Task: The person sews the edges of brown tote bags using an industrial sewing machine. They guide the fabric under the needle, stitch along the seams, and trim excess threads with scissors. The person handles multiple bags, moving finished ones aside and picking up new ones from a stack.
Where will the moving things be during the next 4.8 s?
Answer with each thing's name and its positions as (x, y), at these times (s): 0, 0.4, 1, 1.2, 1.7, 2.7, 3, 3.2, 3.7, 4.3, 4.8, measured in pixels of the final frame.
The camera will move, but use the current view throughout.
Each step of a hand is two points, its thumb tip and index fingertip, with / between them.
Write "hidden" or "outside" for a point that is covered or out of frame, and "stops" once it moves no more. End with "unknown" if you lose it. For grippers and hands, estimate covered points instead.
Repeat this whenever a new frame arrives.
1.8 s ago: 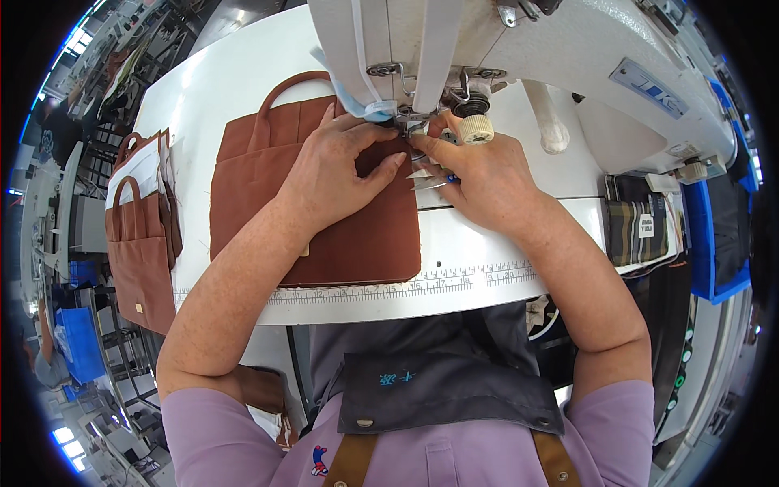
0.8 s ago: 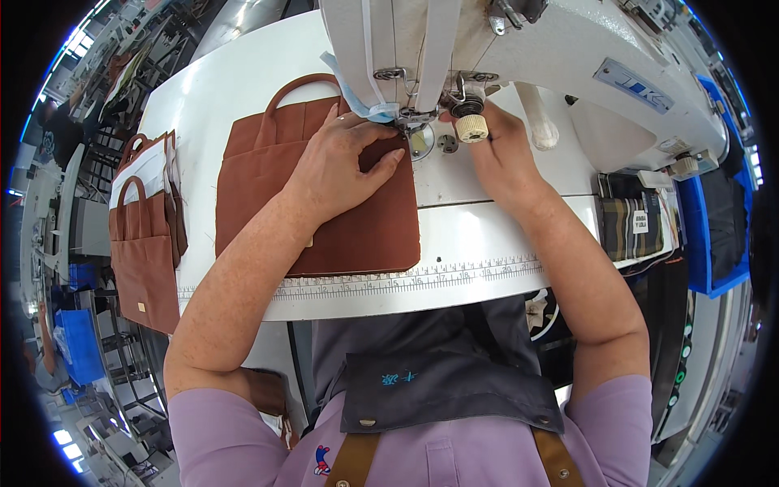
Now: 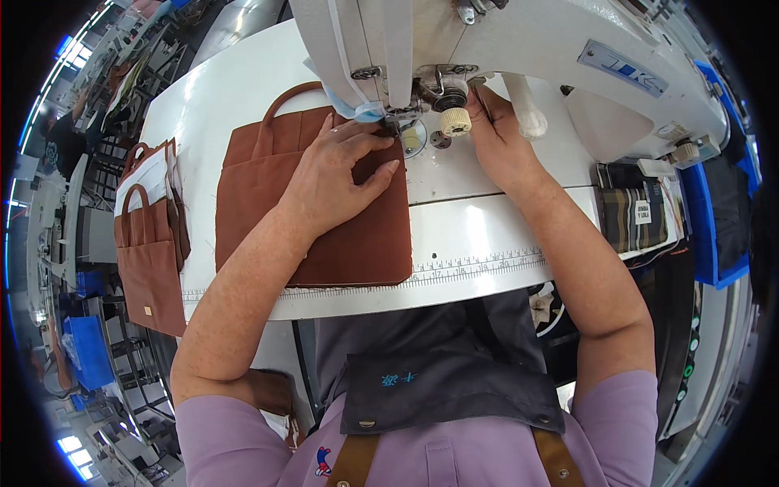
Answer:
brown tote bag: (312, 197) (312, 191) (313, 183) (311, 182) (312, 175) (314, 174) (315, 173) (317, 173) (313, 173) stops
small thread scissors: (484, 107) (474, 135) (463, 146) (465, 165) (446, 165) (450, 158) (444, 156) hidden hidden hidden hidden
left hand: (389, 166)/(385, 141) (386, 154)/(381, 132) (381, 148)/(377, 124) (380, 145)/(377, 121) (381, 139)/(381, 119) (351, 240)/(387, 191) (362, 187)/(357, 181) (346, 173)/(346, 167) (335, 170)/(345, 166) (336, 161)/(364, 151) (347, 175)/(383, 144)
right hand: (452, 89)/(443, 111) (436, 127)/(437, 123) (446, 148)/(442, 134) (438, 160)/(437, 144) (442, 160)/(431, 142) (433, 164)/(441, 142) (430, 161)/(432, 142) (423, 163)/(430, 151) (415, 162)/(422, 150) (436, 164)/(432, 156) (438, 168)/(435, 160)

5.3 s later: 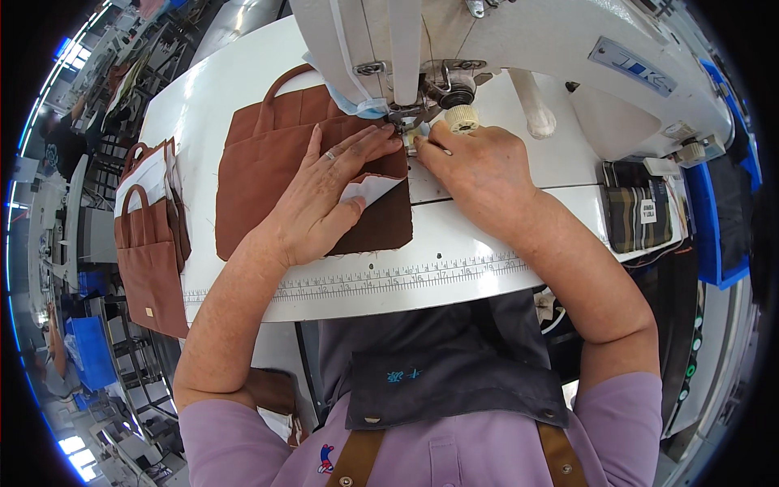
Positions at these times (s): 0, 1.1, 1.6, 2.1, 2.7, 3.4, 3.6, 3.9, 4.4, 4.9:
brown tote bag: (312, 169) (313, 171) (312, 166) (312, 158) (315, 158) (311, 156) (311, 156) (311, 155) (308, 153) (303, 123)
small thread scissors: hidden (441, 187) (443, 183) (455, 181) (462, 216) (454, 212) (449, 216) (451, 217) (456, 207) (447, 177)
left hand: (365, 214)/(391, 138) (368, 239)/(400, 165) (372, 222)/(400, 152) (377, 199)/(397, 155) (385, 218)/(397, 208) (388, 211)/(386, 205) (388, 212)/(387, 202) (368, 211)/(398, 192) (362, 210)/(403, 202) (364, 161)/(398, 155)
right hand: (442, 167)/(437, 156) (437, 179)/(421, 155) (437, 176)/(421, 152) (439, 174)/(432, 163) (447, 216)/(427, 205) (425, 205)/(421, 190) (426, 202)/(421, 193) (425, 202)/(424, 196) (430, 208)/(424, 197) (434, 170)/(413, 148)

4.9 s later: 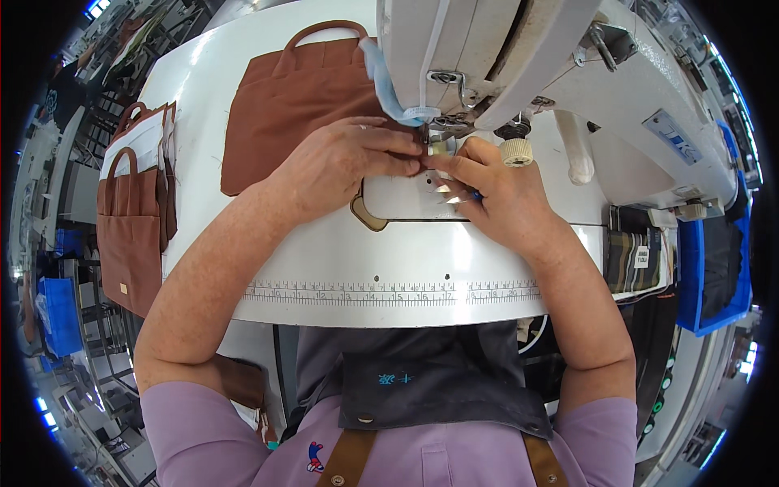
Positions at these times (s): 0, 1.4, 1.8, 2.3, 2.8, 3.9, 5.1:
brown tote bag: (323, 112) (301, 197) (309, 216) (331, 233) (341, 249) (346, 245) (348, 243)
small thread scissors: (461, 195) (455, 188) (461, 190) (470, 175) (475, 377) (445, 342) (457, 338)
left hand: (380, 164)/(416, 164) (382, 215)/(418, 162) (394, 208)/(420, 152) (428, 201)/(421, 141) (415, 349)/(434, 275) (397, 343)/(413, 319) (379, 331)/(399, 327)
right hand: (448, 186)/(433, 160) (447, 187)/(432, 157) (446, 181)/(440, 160) (458, 170)/(455, 157) (441, 348)/(447, 337) (406, 344)/(416, 361) (424, 336)/(420, 351)

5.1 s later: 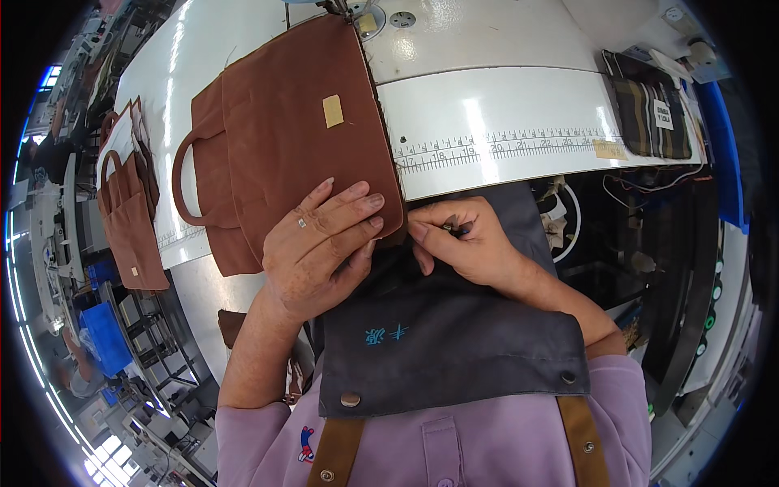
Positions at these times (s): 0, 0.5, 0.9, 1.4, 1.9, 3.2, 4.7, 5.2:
brown tote bag: (298, 144) (299, 142) (299, 144) (286, 138) (297, 144) (293, 145) (287, 127) (275, 89)
small thread scissors: (453, 229) (447, 223) (438, 231) (435, 237) (431, 240) (436, 277) (427, 258) (412, 184)
left hand: (359, 234)/(374, 222) (367, 240)/(383, 219) (366, 236)/(388, 217) (346, 225)/(352, 216) (368, 236)/(378, 221) (373, 242)/(373, 238) (370, 168)/(385, 114) (351, 107)/(366, 64)
right hand: (411, 230)/(412, 250) (399, 237)/(393, 233) (391, 239)/(388, 244) (383, 242)/(403, 254) (389, 243)/(400, 257) (415, 242)/(412, 220) (416, 218)/(403, 205) (407, 153)/(408, 141)

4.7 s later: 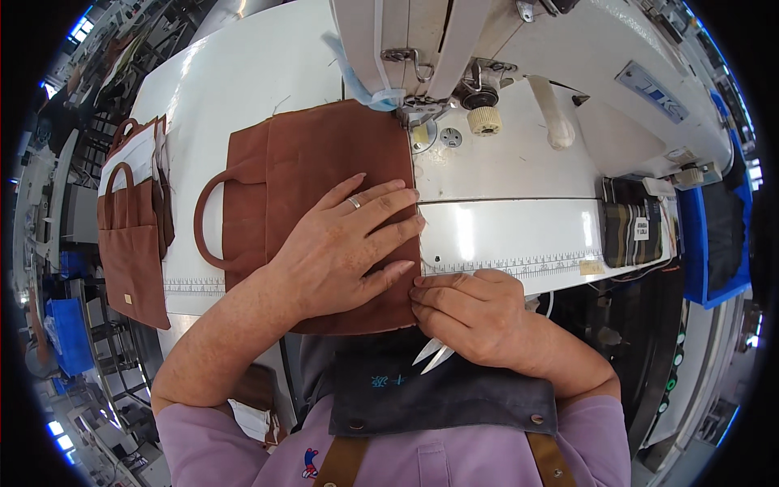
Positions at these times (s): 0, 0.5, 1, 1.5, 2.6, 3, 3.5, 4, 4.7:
brown tote bag: (326, 213) (321, 172) (312, 127) (313, 109) (284, 135) (281, 138) (300, 213) (306, 217) (311, 205)
small thread scissors: (438, 351) (434, 290) (425, 216) (444, 201) (442, 177) (438, 176) (440, 173) (442, 173) (453, 171)
left hand: (395, 266)/(418, 223) (386, 205)/(408, 168) (379, 167)/(392, 130) (382, 183)/(399, 168) (373, 164)/(392, 139) (372, 162)/(392, 134) (389, 186)/(398, 140) (395, 183)/(395, 135) (403, 215)/(381, 205)
right hand: (431, 317)/(423, 306) (432, 262)/(436, 253) (419, 197)/(424, 193) (421, 182)/(420, 171) (428, 169)/(420, 147) (424, 166)/(415, 142) (425, 167)/(415, 142) (429, 166)/(423, 148) (439, 177)/(441, 158)

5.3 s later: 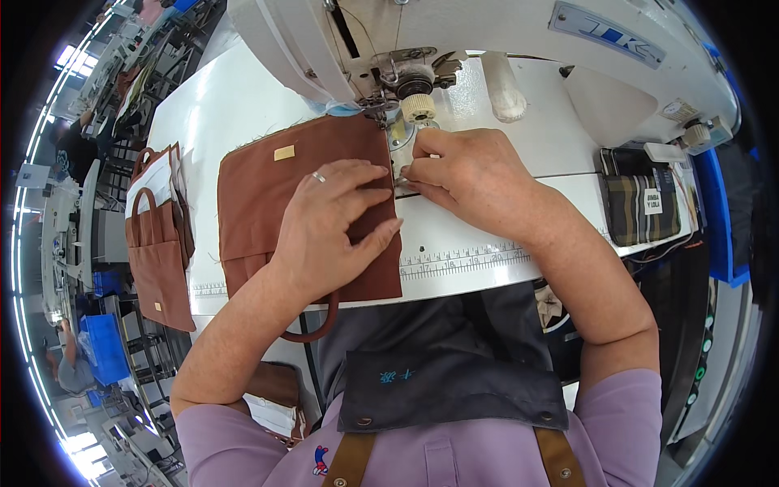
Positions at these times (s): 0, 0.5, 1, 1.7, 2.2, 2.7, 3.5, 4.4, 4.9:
brown tote bag: (309, 209) (308, 193) (304, 161) (304, 164) (298, 145) (299, 132) (296, 269) (271, 388) (248, 405)
small thread scissors: (411, 179) (406, 160) (421, 142) (409, 158) (418, 147) (425, 144) (460, 129) (480, 101) (474, 118)
left hand: (383, 220)/(381, 193) (384, 204)/(387, 170) (377, 163)/(372, 138) (368, 179)/(380, 153) (375, 163)/(377, 133) (372, 141)/(365, 117) (238, 317)/(225, 301) (242, 424)/(249, 420) (174, 343)/(166, 339)
right hand: (421, 185)/(426, 179) (417, 168)/(426, 159) (423, 149)/(432, 135) (415, 165)/(430, 155) (421, 153)/(427, 138) (423, 153)/(433, 137) (436, 134)/(437, 118) (459, 104)/(454, 90) (459, 123)/(452, 106)

